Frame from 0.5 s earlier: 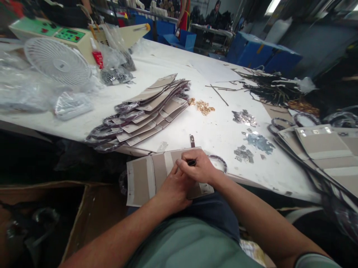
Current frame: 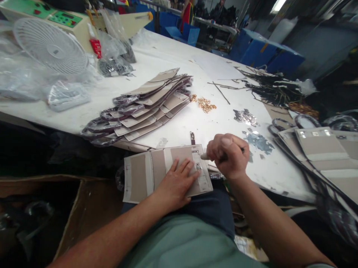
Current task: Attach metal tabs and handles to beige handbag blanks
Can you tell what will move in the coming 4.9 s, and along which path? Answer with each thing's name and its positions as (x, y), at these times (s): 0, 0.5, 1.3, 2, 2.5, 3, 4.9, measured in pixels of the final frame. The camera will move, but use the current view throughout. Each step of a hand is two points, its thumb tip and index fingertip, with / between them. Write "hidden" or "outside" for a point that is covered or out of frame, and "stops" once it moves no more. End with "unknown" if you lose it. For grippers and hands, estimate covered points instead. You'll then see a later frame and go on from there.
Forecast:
beige and burgundy handbag blank: (165, 173) (167, 177) (187, 194) (211, 175) (201, 169) (197, 164) (227, 197)
dark-handled metal hand tool: (210, 155) (237, 168) (285, 165) (271, 149) (237, 161) (226, 148) hidden
left hand: (191, 199)/(201, 173) (195, 192)/(203, 174) (142, 169)/(158, 144) (192, 143)/(191, 134) (181, 147)/(198, 148) (185, 142)/(192, 143) (213, 199)/(215, 183)
right hand: (213, 141)/(215, 159) (245, 158)/(243, 179) (270, 159)/(259, 121) (264, 135)/(243, 132) (232, 142)/(225, 151) (216, 144)/(211, 141) unknown

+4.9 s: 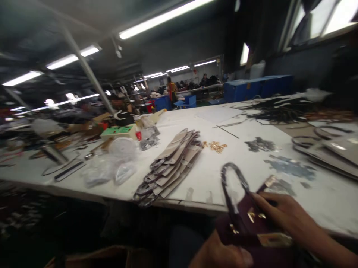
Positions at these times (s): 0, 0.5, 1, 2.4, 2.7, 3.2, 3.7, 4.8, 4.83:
beige and burgundy handbag blank: (255, 234) (230, 210) (228, 212) (227, 205) (227, 205) (227, 205) (232, 199) (271, 237) (268, 234)
dark-handled metal hand tool: hidden (252, 188) (231, 178) (211, 174) (211, 175) (219, 164) (230, 210) (237, 182) (235, 182)
left hand: (238, 236)/(241, 222) (220, 197)/(208, 182) (213, 189)/(207, 187) (210, 187)/(207, 187) (209, 187)/(207, 187) (209, 184)/(207, 186) (221, 189)/(213, 190) (227, 232)/(231, 227) (227, 229)/(231, 226)

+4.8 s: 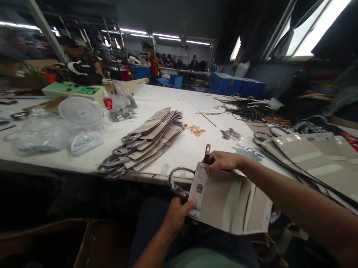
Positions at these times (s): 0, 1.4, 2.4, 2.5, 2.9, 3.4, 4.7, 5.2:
beige and burgundy handbag blank: (229, 199) (227, 193) (229, 187) (227, 186) (223, 190) (226, 189) (234, 194) (232, 192)
dark-handled metal hand tool: (211, 160) (207, 164) (205, 168) (198, 167) (187, 163) (196, 170) hidden hidden
left hand: (197, 198)/(199, 196) (198, 187)/(198, 189) (198, 180)/(198, 184) (197, 180)/(198, 184) (197, 182)/(197, 185) (197, 182)/(198, 185) (195, 175)/(197, 166) (194, 173)/(197, 165)
right hand: (209, 174)/(205, 173) (202, 168)/(201, 168) (201, 159)/(205, 172) (188, 162)/(197, 174) (175, 161)/(188, 170) (197, 159)/(201, 172) (203, 168)/(203, 170) (202, 168)/(202, 172)

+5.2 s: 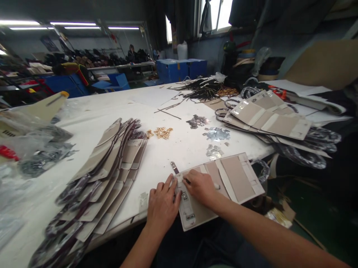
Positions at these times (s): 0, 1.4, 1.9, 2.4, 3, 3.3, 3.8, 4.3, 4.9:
dark-handled metal hand tool: hidden hidden (211, 179) hidden hidden hidden (192, 164) (180, 164) (179, 169)
small silver metal tab: hidden (216, 135) (181, 177) (179, 181) (179, 181) (181, 180) (182, 179) hidden hidden
left hand: (178, 191)/(178, 178) (175, 190)/(176, 178) (179, 193)/(177, 180) (179, 194)/(177, 180) (177, 181)/(176, 181) stops
right hand: (184, 178)/(186, 181) (218, 138)/(215, 140) (187, 173)/(184, 176) (182, 179)/(180, 180) (184, 179)/(182, 178) (181, 173)/(183, 174) (193, 145)/(196, 156) (172, 157)/(181, 168) (168, 155)/(179, 165)

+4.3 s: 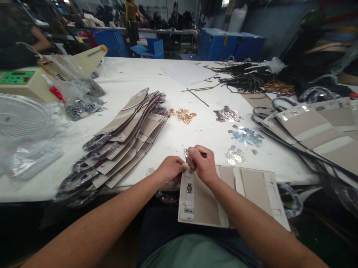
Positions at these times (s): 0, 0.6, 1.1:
dark-handled metal hand tool: (197, 158) (195, 162) (183, 157)
right hand: (191, 146)/(196, 162) (188, 144)/(195, 158) (172, 155)/(180, 166)

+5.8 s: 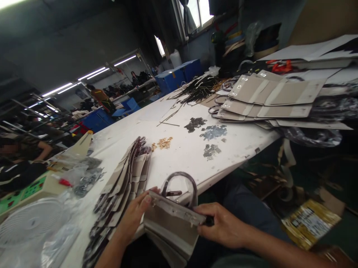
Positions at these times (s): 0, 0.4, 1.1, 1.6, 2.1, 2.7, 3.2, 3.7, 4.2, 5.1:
beige and burgundy handbag blank: (171, 229) (183, 227) (170, 231) (170, 235) (167, 235) (165, 231) (165, 231) (164, 233) stops
dark-handled metal hand tool: (209, 220) (225, 221) (207, 222) (188, 199) (184, 191) hidden hidden hidden (221, 148) (220, 148)
left hand: (149, 198)/(154, 194) (168, 201)/(178, 197) (169, 198)/(167, 181) (167, 199)/(169, 182) (171, 208)/(170, 196) (171, 206)/(168, 192) (172, 204)/(170, 192) (171, 204)/(169, 192) (174, 206)/(170, 193) (177, 204)/(170, 193)
right hand: (198, 229)/(193, 229) (213, 233)/(209, 230) (193, 231)/(192, 227) (182, 201)/(177, 194) (179, 195)/(175, 191) (177, 195)/(171, 189) (177, 193)/(171, 188) (184, 178)/(179, 171) (217, 155)/(218, 151) (215, 154)/(217, 151)

